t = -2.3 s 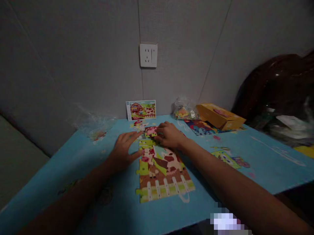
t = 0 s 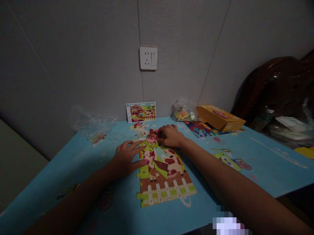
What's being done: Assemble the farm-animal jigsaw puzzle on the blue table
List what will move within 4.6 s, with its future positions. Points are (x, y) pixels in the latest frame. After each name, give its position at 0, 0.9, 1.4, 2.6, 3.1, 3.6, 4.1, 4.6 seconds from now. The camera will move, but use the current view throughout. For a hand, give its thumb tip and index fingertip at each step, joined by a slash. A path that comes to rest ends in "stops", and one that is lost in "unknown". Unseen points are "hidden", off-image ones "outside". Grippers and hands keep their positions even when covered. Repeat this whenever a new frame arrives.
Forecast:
red MOO puzzle piece: (152, 138) (151, 138) (151, 138) (151, 138) (139, 141) (140, 140) (141, 138) (141, 137)
brown and blue puzzle piece: hidden hidden (166, 131) (162, 125) (150, 132) (161, 126) (175, 138) hidden
left hand: (145, 161)/(146, 147) (144, 163)/(146, 148) (145, 163)/(146, 148) (144, 162)/(146, 147) (143, 147)/(141, 135) (140, 143)/(138, 140) (143, 141)/(139, 137) (152, 148)/(150, 139)
right hand: (159, 140)/(159, 136) (168, 142)/(168, 130) (163, 128)/(168, 129) (164, 127)/(164, 118) (148, 139)/(149, 131) (163, 124)/(160, 119) (174, 143)/(174, 133) (167, 130)/(172, 128)

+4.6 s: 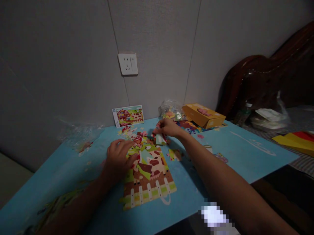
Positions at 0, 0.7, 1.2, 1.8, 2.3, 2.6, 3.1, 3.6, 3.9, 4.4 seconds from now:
red MOO puzzle piece: (126, 142) (126, 141) (129, 140) (136, 142) (136, 141) (136, 141) (134, 140) stops
red and purple puzzle piece: (159, 138) (143, 131) (125, 141) (122, 158) (121, 157) (120, 154) (130, 153) (134, 152) stops
left hand: (137, 152)/(135, 143) (120, 142)/(119, 141) (126, 143)/(127, 145) (120, 153)/(124, 151) (121, 164)/(125, 153) (121, 158)/(123, 150) (132, 157)/(137, 149) (131, 159)/(136, 150) (130, 155)/(135, 150) (126, 150)/(130, 147)
right hand: (151, 133)/(157, 131) (142, 126)/(148, 128) (128, 142)/(137, 143) (142, 140)/(144, 139) (144, 140)/(146, 137) (143, 147)/(145, 140) (147, 144)/(148, 141) (151, 148)/(153, 144) (151, 144)/(153, 140) (151, 142)/(154, 140)

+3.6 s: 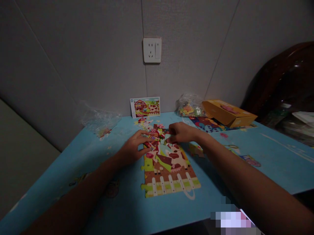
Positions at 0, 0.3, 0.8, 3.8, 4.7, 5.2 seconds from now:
left hand: (150, 149)/(154, 141) (148, 145)/(153, 140) (145, 139)/(149, 137) (119, 119)/(118, 121) (127, 122)/(124, 124) (134, 124)/(131, 127)

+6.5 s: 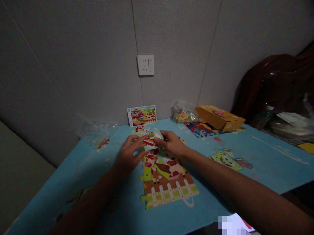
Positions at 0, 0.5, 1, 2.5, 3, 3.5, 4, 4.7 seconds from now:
pale puzzle piece with red stripe: (153, 140) (158, 142) (159, 140) (141, 140) (148, 145) (136, 139) (150, 146) (179, 137)
left hand: (147, 150)/(148, 136) (151, 154)/(151, 141) (148, 152)/(149, 143) (141, 147)/(138, 136) (147, 151)/(145, 138) (136, 143)/(132, 135) (150, 154)/(150, 139) (140, 144)/(140, 138)
right hand: (153, 140)/(157, 144) (159, 141)/(165, 144) (167, 137)/(168, 138) (158, 142)/(159, 144) (154, 149)/(154, 152) (150, 167)/(148, 152) (155, 147)/(152, 142) (181, 130)/(180, 130)

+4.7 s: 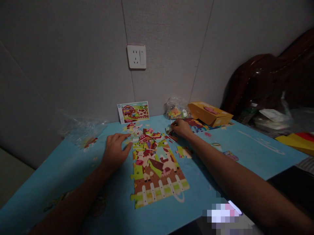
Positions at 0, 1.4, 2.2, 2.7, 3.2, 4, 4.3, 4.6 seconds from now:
brown and blue puzzle piece: hidden hidden hidden hidden (164, 135) (147, 142) (143, 144) (127, 154)
green and pink puzzle piece: hidden (153, 145) (146, 148) (134, 138) (133, 138) hidden hidden hidden
left hand: (130, 142)/(130, 136) (145, 152)/(148, 137) (146, 157)/(144, 140) (137, 146)/(128, 136) (137, 146)/(127, 136) (147, 158)/(144, 140) (140, 148)/(142, 137) (128, 150)/(125, 149)
right hand: (173, 126)/(172, 126) (151, 152)/(156, 148) (151, 133)/(148, 132) (154, 139)/(153, 134) (166, 132)/(165, 131) (147, 140)/(150, 135) (146, 145)/(144, 140) (149, 162)/(142, 138)

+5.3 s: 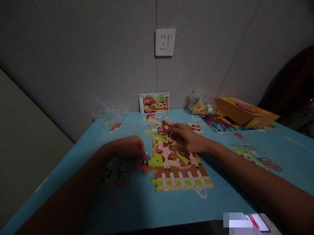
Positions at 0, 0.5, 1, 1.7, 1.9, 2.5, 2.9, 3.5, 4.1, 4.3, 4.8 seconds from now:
left hand: (149, 160)/(140, 159) (149, 161)/(136, 161) (147, 163)/(138, 157) (152, 161)/(140, 163) (156, 161)/(140, 165) (152, 171)/(141, 173) (153, 168)/(142, 172) (153, 169)/(142, 170) (149, 172)/(150, 159) (150, 172)/(150, 160) (158, 157)/(147, 154)

